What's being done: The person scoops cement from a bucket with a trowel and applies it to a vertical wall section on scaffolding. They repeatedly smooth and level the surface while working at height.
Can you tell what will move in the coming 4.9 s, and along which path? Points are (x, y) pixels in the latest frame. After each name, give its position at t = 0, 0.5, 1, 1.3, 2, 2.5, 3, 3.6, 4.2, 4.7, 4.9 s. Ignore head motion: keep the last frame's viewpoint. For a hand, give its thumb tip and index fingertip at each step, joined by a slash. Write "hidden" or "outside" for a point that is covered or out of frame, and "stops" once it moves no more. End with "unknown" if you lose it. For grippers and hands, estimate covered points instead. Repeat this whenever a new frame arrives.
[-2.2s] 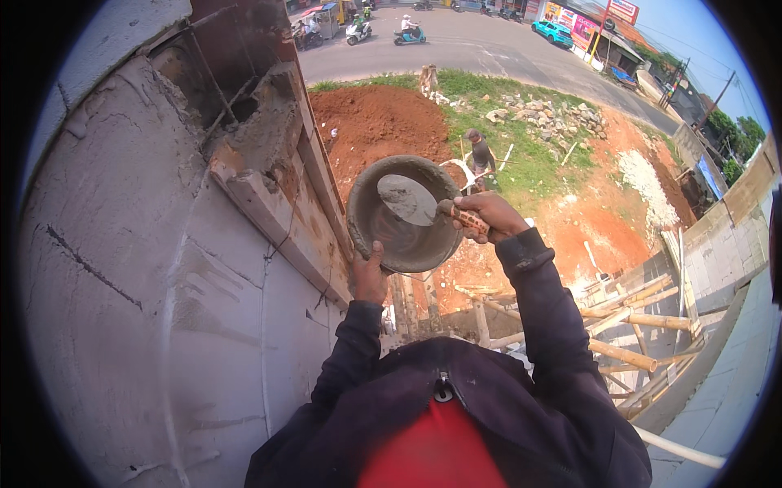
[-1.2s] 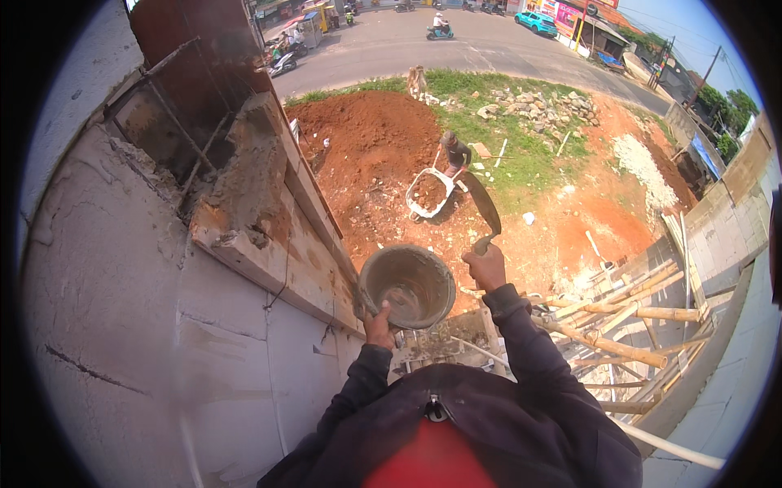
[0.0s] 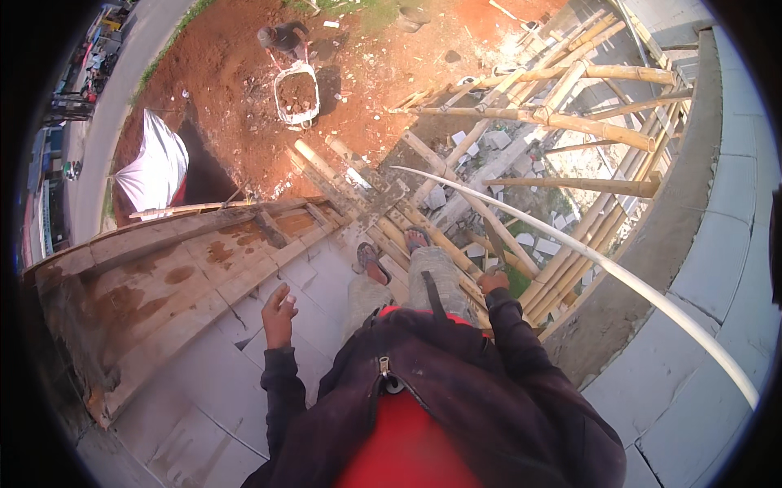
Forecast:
oval-bladed trowel: (496, 245) (514, 273) (512, 247) (495, 224) (480, 195) (214, 204) (95, 323) (97, 318) (53, 323) (62, 311) (50, 345)
left hand: (290, 297)/(284, 285) (283, 370)/(278, 357) (289, 360)/(281, 357) (184, 364)/(172, 361) unknown
right hand: (478, 279)/(487, 278) (502, 308)/(506, 310) (510, 286)/(511, 284) (492, 255)/(499, 250) (482, 226)/(488, 217) (265, 232)/(274, 216) (97, 286)/(83, 286) (99, 284)/(93, 276) (77, 315)/(74, 278) (72, 300)/(71, 269) unknown

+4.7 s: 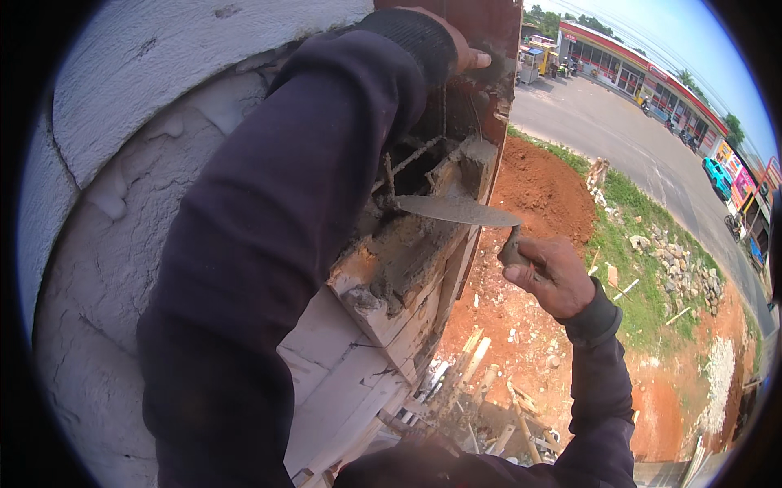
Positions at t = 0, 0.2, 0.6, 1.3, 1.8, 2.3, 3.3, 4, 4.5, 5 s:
oval-bladed trowel: (468, 213) (449, 183) (482, 67) (416, 228) (376, 219) (434, 239) (446, 219) (429, 171) (443, 145) (482, 112)
left hand: (479, 56)/(430, 48) (485, 55)/(438, 52) (488, 58)/(449, 54) (480, 56)/(426, 45) (475, 52)/(407, 34) (477, 53)/(417, 26) (485, 68)/(436, 53) (494, 62)/(452, 49) (491, 61)/(452, 50) (503, 60)/(457, 48)
right hand: (503, 276)/(522, 270) (513, 217)/(527, 200) (489, 140)/(493, 144) (470, 284)/(485, 272) (401, 298)/(404, 289) (456, 320)/(475, 314) (481, 298)/(499, 293) (519, 176)/(517, 175) (507, 190)/(511, 187) (530, 130)/(530, 130)

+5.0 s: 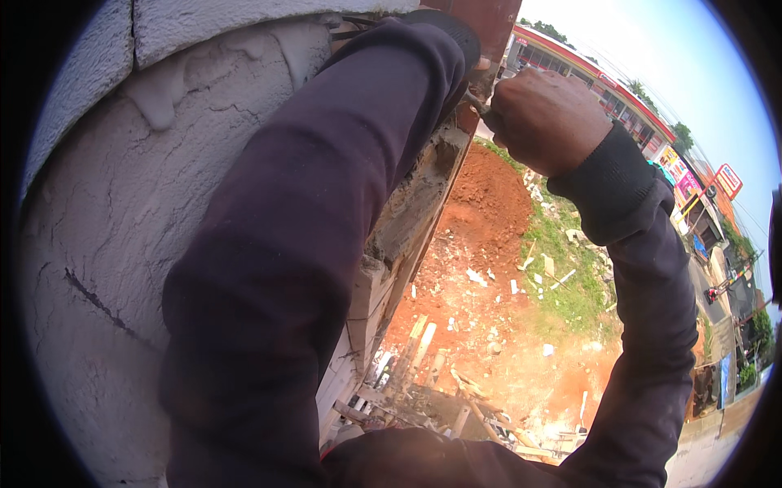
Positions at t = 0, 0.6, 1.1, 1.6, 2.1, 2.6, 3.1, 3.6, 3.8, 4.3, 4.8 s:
oval-bladed trowel: (474, 102) (470, 96) (467, 92) (495, 96) (447, 206) (404, 239) (587, 178) (454, 215) (449, 211) (443, 211) (546, 159)
left hand: (487, 62)/(445, 46) (495, 59)/(452, 44) (500, 57)/(457, 43) (485, 56)/(446, 42) (450, 56)/(415, 25) (453, 56)/(419, 25) (472, 52)/(430, 36) (471, 55)/(427, 36) (476, 56)/(428, 37) (470, 54)/(426, 27) (476, 53)/(426, 35)
right hand: (513, 121)/(511, 121) (463, 116)/(454, 108) (482, 94)/(483, 96) (519, 156)/(528, 146) (448, 275)/(456, 249) (381, 313)/(402, 282) (505, 216)/(537, 191) (453, 277)/(463, 254) (452, 275)/(460, 254) (439, 271)/(449, 246) (480, 208)/(510, 185)

